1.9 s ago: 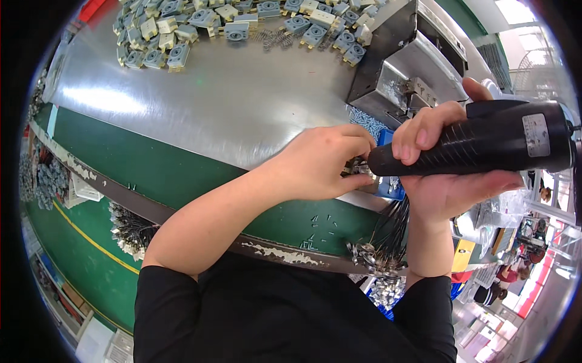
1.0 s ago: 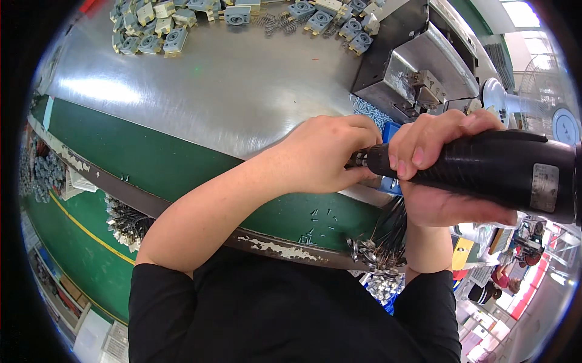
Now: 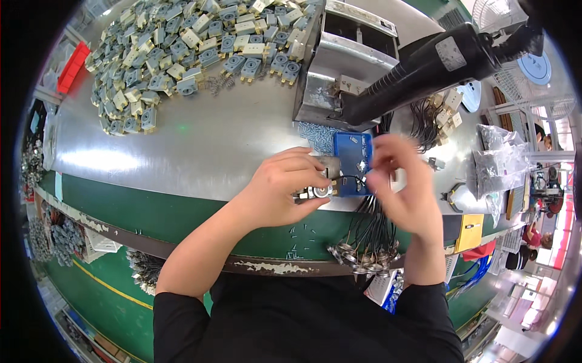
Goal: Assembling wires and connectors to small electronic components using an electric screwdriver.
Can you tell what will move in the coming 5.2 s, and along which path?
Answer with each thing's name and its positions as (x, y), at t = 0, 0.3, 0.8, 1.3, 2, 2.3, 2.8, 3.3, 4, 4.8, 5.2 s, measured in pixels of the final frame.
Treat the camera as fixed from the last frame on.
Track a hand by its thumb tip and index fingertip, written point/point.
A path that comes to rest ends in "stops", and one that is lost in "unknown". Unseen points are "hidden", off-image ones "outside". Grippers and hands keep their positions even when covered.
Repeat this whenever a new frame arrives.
thermostat with metal cap and black lead: (316, 191) (316, 189) (316, 202) (454, 88) (455, 90) (455, 90) hidden hidden hidden hidden hidden
round metal cap with black lead: hidden hidden hidden hidden hidden (432, 189) (313, 189) (336, 183) (332, 190) (342, 216) (366, 208)
left hand: (323, 197)/(323, 185) (323, 197)/(315, 178) (329, 220)/(318, 185) (333, 225)/(326, 205) (337, 224)/(334, 212) (339, 225)/(337, 214) (327, 199)/(326, 183) (341, 186)/(335, 188) (322, 193)/(335, 188) (336, 231)/(343, 213) (359, 235)/(352, 219)
right hand: (372, 180)/(374, 145) (337, 205)/(333, 175) (338, 196)/(340, 173) (451, 91)/(474, 87) (393, 186)/(398, 186) (446, 174)/(426, 158) (348, 186)/(350, 181) (356, 180)/(351, 175) (354, 192)/(354, 186) (342, 230)/(364, 216) (372, 209)/(384, 186)

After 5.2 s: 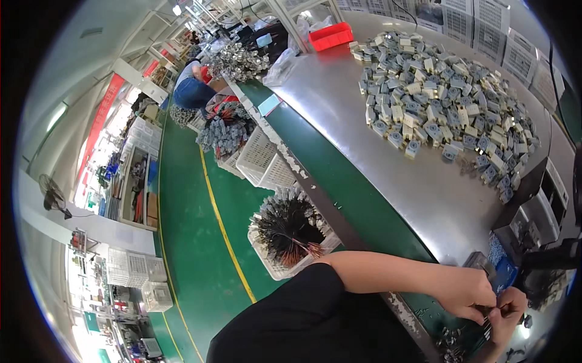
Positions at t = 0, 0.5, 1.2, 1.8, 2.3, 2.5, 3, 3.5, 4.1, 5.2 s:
round metal cap with black lead: (488, 311) (494, 305) (499, 284) (490, 273) (492, 271) (487, 279) (490, 271) (497, 279) (502, 289) hidden
grey and cream thermostat body: (412, 149) (412, 149) (412, 149) (412, 149) (412, 149) (412, 149) (412, 149) (412, 149) (419, 178) (465, 249)
left hand: (473, 324)/(478, 312) (487, 313)/(488, 309) (500, 283)/(503, 272) (485, 280)/(493, 276) (488, 276)/(495, 270) (483, 284)/(489, 281) (486, 279)/(493, 276) (495, 273)/(498, 266) (421, 187)/(418, 172) (458, 255)/(475, 241)
right hand: (491, 313)/(502, 307) (505, 300)/(508, 295) (499, 298)/(506, 276) (496, 294)/(499, 274) (497, 289)/(501, 270) (495, 299)/(497, 277) (495, 289)/(497, 278) (493, 297)/(503, 274) (494, 298)/(504, 289) (498, 293)/(499, 287)

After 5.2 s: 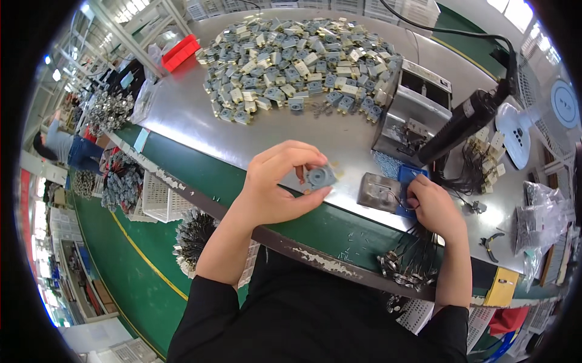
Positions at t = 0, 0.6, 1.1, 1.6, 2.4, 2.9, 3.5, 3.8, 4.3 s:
round metal cap with black lead: hidden (464, 186) (462, 191) (452, 193) (406, 170) (392, 162) (388, 163) (394, 160) (396, 163)
grey and cream thermostat body: (319, 177) (379, 191) stops
small coil spring: hidden hidden hidden hidden (385, 183) (382, 177) (377, 170) (374, 165) (379, 171)
left hand: (324, 187)/(325, 165) (374, 198)/(383, 183) (379, 200)/(381, 192) (329, 118)/(326, 112) (378, 178)/(380, 179) (375, 179)/(377, 173) (371, 172)/(369, 162) (369, 165)/(367, 156) (373, 176)/(375, 166)
right hand: (417, 202)/(415, 196) (431, 196)/(425, 188) (429, 195)/(426, 195) (425, 197)/(421, 194) (389, 196)/(394, 174) (386, 181)/(391, 172) (384, 181)/(387, 170) (387, 177)/(395, 164) (385, 182)/(387, 167)

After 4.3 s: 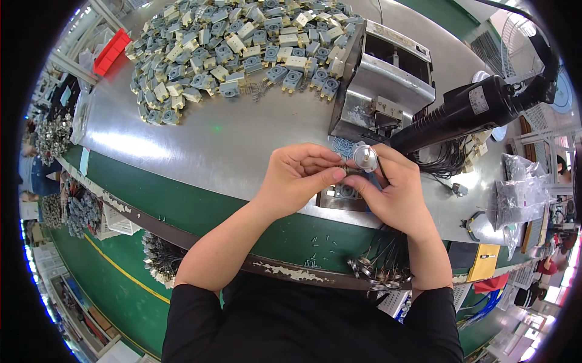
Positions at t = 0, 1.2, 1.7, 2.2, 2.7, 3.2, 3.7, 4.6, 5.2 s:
round metal cap with black lead: (365, 157) (362, 155) (364, 153) (391, 191) (406, 182) (367, 181) (349, 187) stops
small coil spring: (344, 167) (332, 152) (327, 145) (325, 157) (350, 189) hidden hidden hidden hidden
left hand: (336, 173)/(337, 159) (325, 160)/(321, 142) (322, 154)/(322, 139) (320, 155)/(329, 146) (343, 194)/(348, 185) (347, 204)/(352, 178) (346, 196)/(352, 176) (348, 206)/(351, 186) (347, 203)/(350, 183)
right hand: (352, 182)/(354, 163) (350, 176)/(357, 155) (352, 174)/(360, 159) (405, 205)/(399, 196) (424, 195)/(405, 186) (384, 189)/(376, 185) (371, 187)/(364, 183) (372, 194)/(366, 184) (371, 179)/(368, 173)

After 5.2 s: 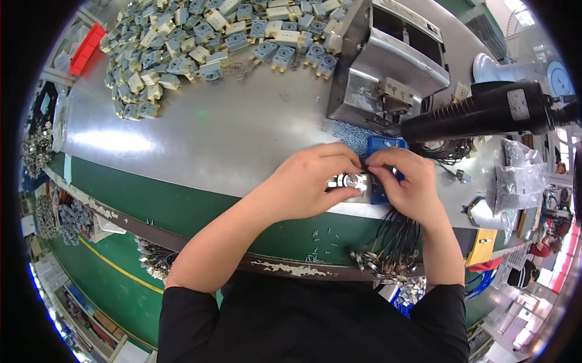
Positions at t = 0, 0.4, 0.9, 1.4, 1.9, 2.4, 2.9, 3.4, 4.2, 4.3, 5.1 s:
black electric screwdriver: (477, 113) (477, 113) (477, 113) (477, 113) (477, 113) (482, 92) (497, 75) (496, 74) (475, 158) (474, 159) (466, 189)
right hand: (378, 168)/(375, 163) (376, 181)/(374, 177) (370, 177)/(369, 162) (368, 179)/(369, 173) (390, 177)/(406, 176) (532, 117)/(447, 46) (550, 110)/(483, 29) (545, 109)/(472, 32) (532, 215)/(436, 75) (527, 214)/(433, 78) (493, 270)/(444, 146)

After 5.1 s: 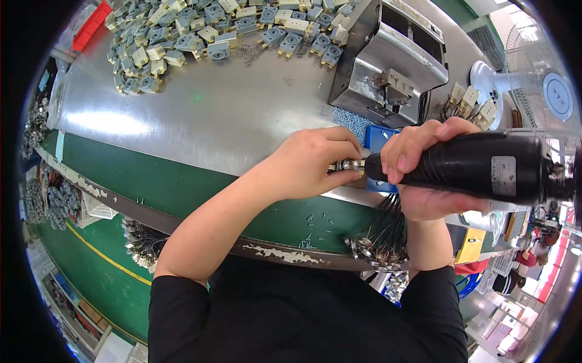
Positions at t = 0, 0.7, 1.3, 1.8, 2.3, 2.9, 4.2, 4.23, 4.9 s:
black electric screwdriver: (464, 165) (487, 78) (482, 77) (451, 120) (450, 141) (443, 156) (465, 95) stops
round metal cap with black lead: (350, 165) (347, 167) (349, 168) (345, 165) (343, 167) (338, 167) (354, 182) (355, 184) (351, 168)
grey and cream thermostat body: (346, 166) (342, 167) (344, 169) (341, 166) (340, 168) (336, 168) (348, 181) (349, 184) (344, 168)
left hand: (353, 177)/(353, 163) (348, 180)/(352, 161) (352, 181)/(353, 163) (354, 178)/(349, 161) (356, 181)/(352, 162) (352, 179)/(352, 164) (352, 189)/(355, 174) (353, 190)/(357, 174) (352, 180)/(353, 148)
right hand: (491, 246)/(442, 126) (541, 106)/(484, 34) (535, 104)/(468, 32) (520, 164)/(412, 47) (497, 197)/(418, 65) (410, 189)/(402, 103) (382, 193)/(382, 158) (378, 198)/(378, 161) (360, 183)/(362, 160)

